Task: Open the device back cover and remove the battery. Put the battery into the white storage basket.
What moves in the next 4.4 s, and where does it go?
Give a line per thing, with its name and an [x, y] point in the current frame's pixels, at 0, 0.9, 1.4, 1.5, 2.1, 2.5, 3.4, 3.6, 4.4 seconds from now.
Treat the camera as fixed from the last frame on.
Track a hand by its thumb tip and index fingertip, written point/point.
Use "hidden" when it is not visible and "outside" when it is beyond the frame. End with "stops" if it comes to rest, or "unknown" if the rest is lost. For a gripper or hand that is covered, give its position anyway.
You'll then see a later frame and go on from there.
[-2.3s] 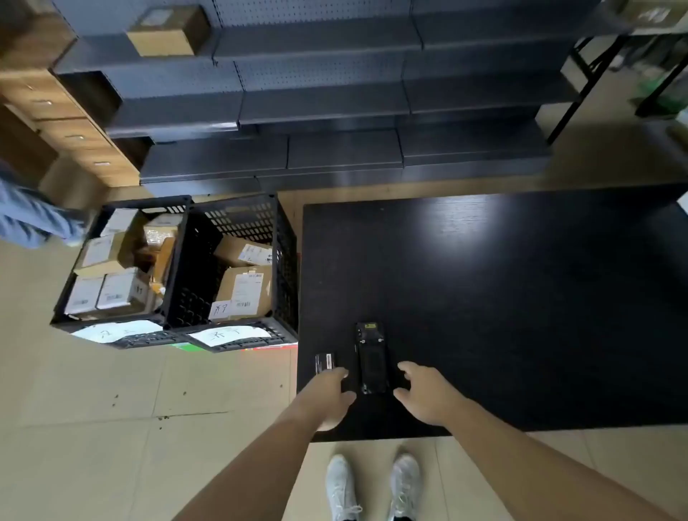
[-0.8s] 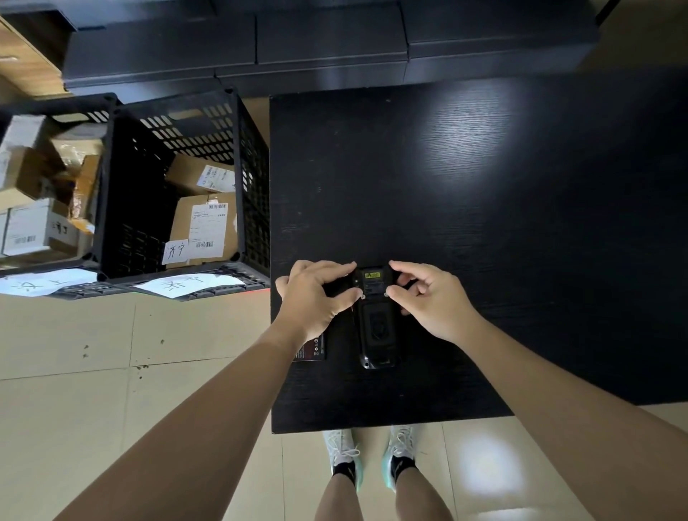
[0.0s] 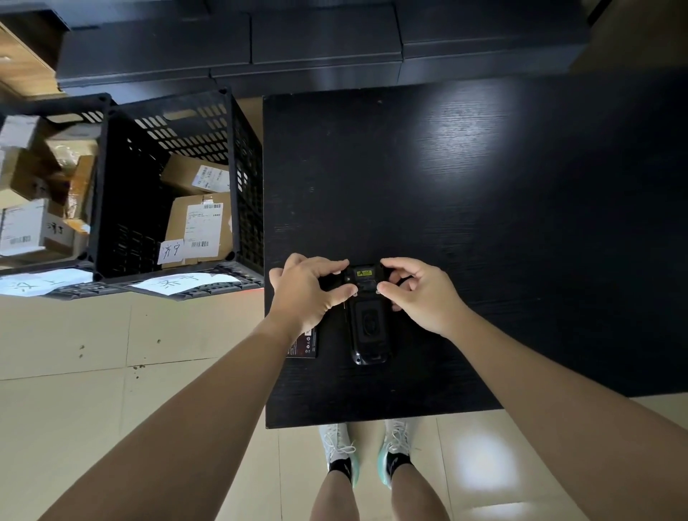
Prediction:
black device back cover: [370, 327] [368, 327] [371, 322] [372, 322] [373, 322] [417, 315] [458, 320] stops
left hand: [357, 284]/[349, 259] [342, 346]/[347, 307] [352, 341]/[351, 305] [347, 343]/[352, 306] [352, 345]/[355, 306] [403, 349]/[405, 303] [456, 351]/[430, 309] [433, 344]/[420, 308] [360, 346]/[354, 314]
right hand: [381, 285]/[382, 260] [394, 334]/[365, 292] [397, 328]/[387, 282] [404, 327]/[398, 296] [403, 344]/[391, 299] [443, 334]/[437, 289] [464, 346]/[483, 298] [465, 336]/[479, 289] [384, 343]/[393, 298]

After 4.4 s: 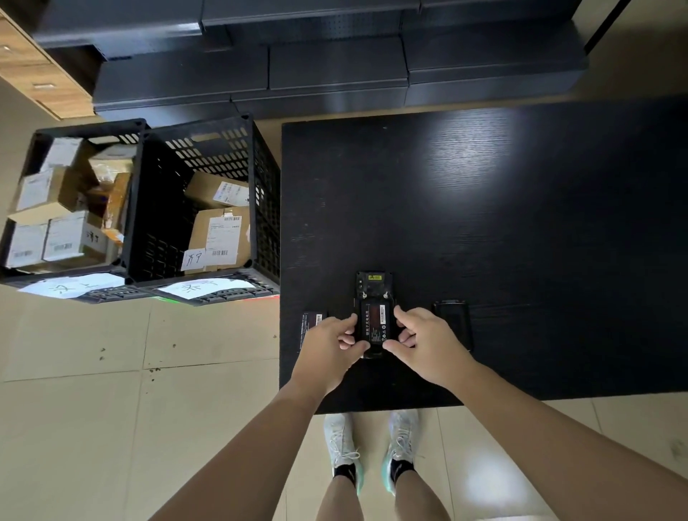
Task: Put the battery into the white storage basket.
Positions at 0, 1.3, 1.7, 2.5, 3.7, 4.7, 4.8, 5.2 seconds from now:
black battery with red and white label: [375, 321] [374, 322] [374, 315] [374, 314] [402, 304] outside outside outside
left hand: [364, 342]/[359, 314] [364, 341]/[356, 323] [364, 336]/[355, 323] [360, 326]/[374, 320] [386, 317]/[386, 307] outside outside outside
right hand: [385, 340]/[394, 301] [390, 341]/[395, 317] [390, 336]/[394, 316] [389, 329]/[389, 315] [418, 321]/[422, 306] outside outside outside

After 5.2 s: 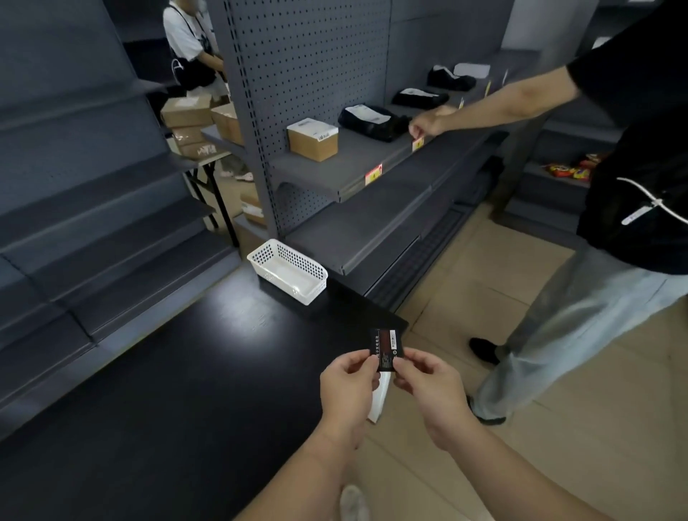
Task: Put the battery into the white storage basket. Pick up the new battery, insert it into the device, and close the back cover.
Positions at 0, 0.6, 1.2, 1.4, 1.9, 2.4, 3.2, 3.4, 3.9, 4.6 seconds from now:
black battery with red and white label: [386, 350] [329, 275] [303, 275] [301, 282] [300, 286] [301, 286] [301, 286] hidden hidden hidden
left hand: [375, 360]/[373, 353] [320, 273]/[318, 268] [301, 266]/[301, 265] [299, 276]/[297, 273] [297, 279]/[301, 272] [294, 251]/[291, 244] outside outside outside outside
right hand: [397, 361]/[398, 351] [337, 272]/[337, 265] [311, 267]/[309, 267] [307, 271]/[306, 271] [309, 274]/[307, 274] [309, 239]/[303, 236] [188, 512]/[157, 504] outside outside outside

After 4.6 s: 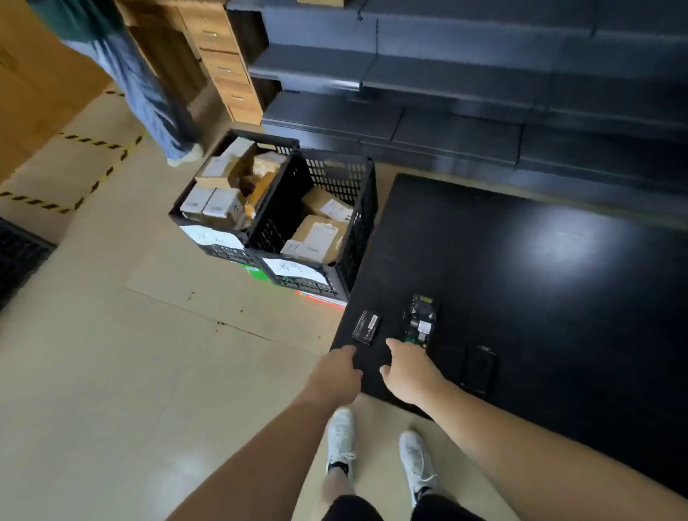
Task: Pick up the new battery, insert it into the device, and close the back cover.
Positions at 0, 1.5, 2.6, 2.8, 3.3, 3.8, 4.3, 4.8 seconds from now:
black battery with red and white label: [367, 327] [417, 335] stops
left hand: [354, 370]/[355, 358] [409, 343]/[411, 325] [400, 340]/[409, 321] [400, 341]/[409, 322] [402, 342]/[409, 324] [406, 341]/[411, 325] [404, 344]/[406, 327] [466, 368]/[473, 346]
right hand: [385, 365]/[392, 348] [421, 356]/[425, 333] [427, 357]/[430, 337] [425, 356]/[430, 337] [425, 352]/[431, 337] [425, 347]/[431, 337] [424, 350]/[428, 339] [499, 384]/[511, 364]

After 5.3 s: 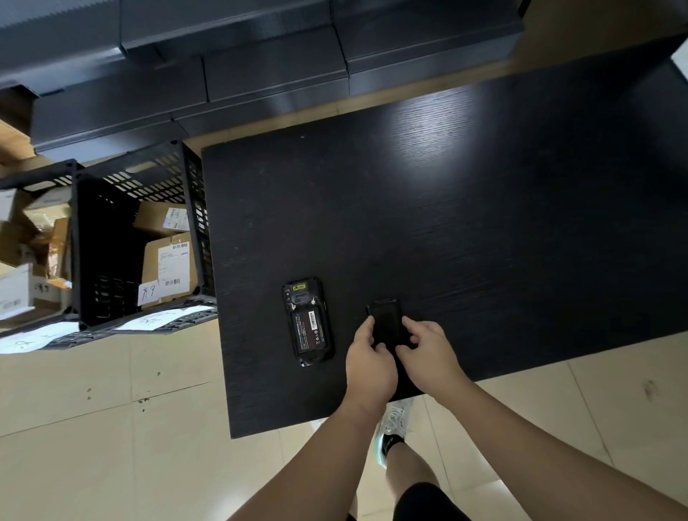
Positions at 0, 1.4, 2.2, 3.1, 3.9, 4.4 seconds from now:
black device back cover: [386, 324] [309, 323] [308, 330] stops
left hand: [378, 348]/[371, 317] [299, 348]/[286, 316] [297, 350]/[287, 318] [300, 337]/[294, 307] [301, 340]/[292, 308] [300, 342]/[289, 313]
right hand: [401, 343]/[405, 313] [323, 346]/[327, 324] [321, 344]/[323, 320] [314, 330]/[316, 304] [317, 334]/[310, 301] [320, 334]/[315, 304]

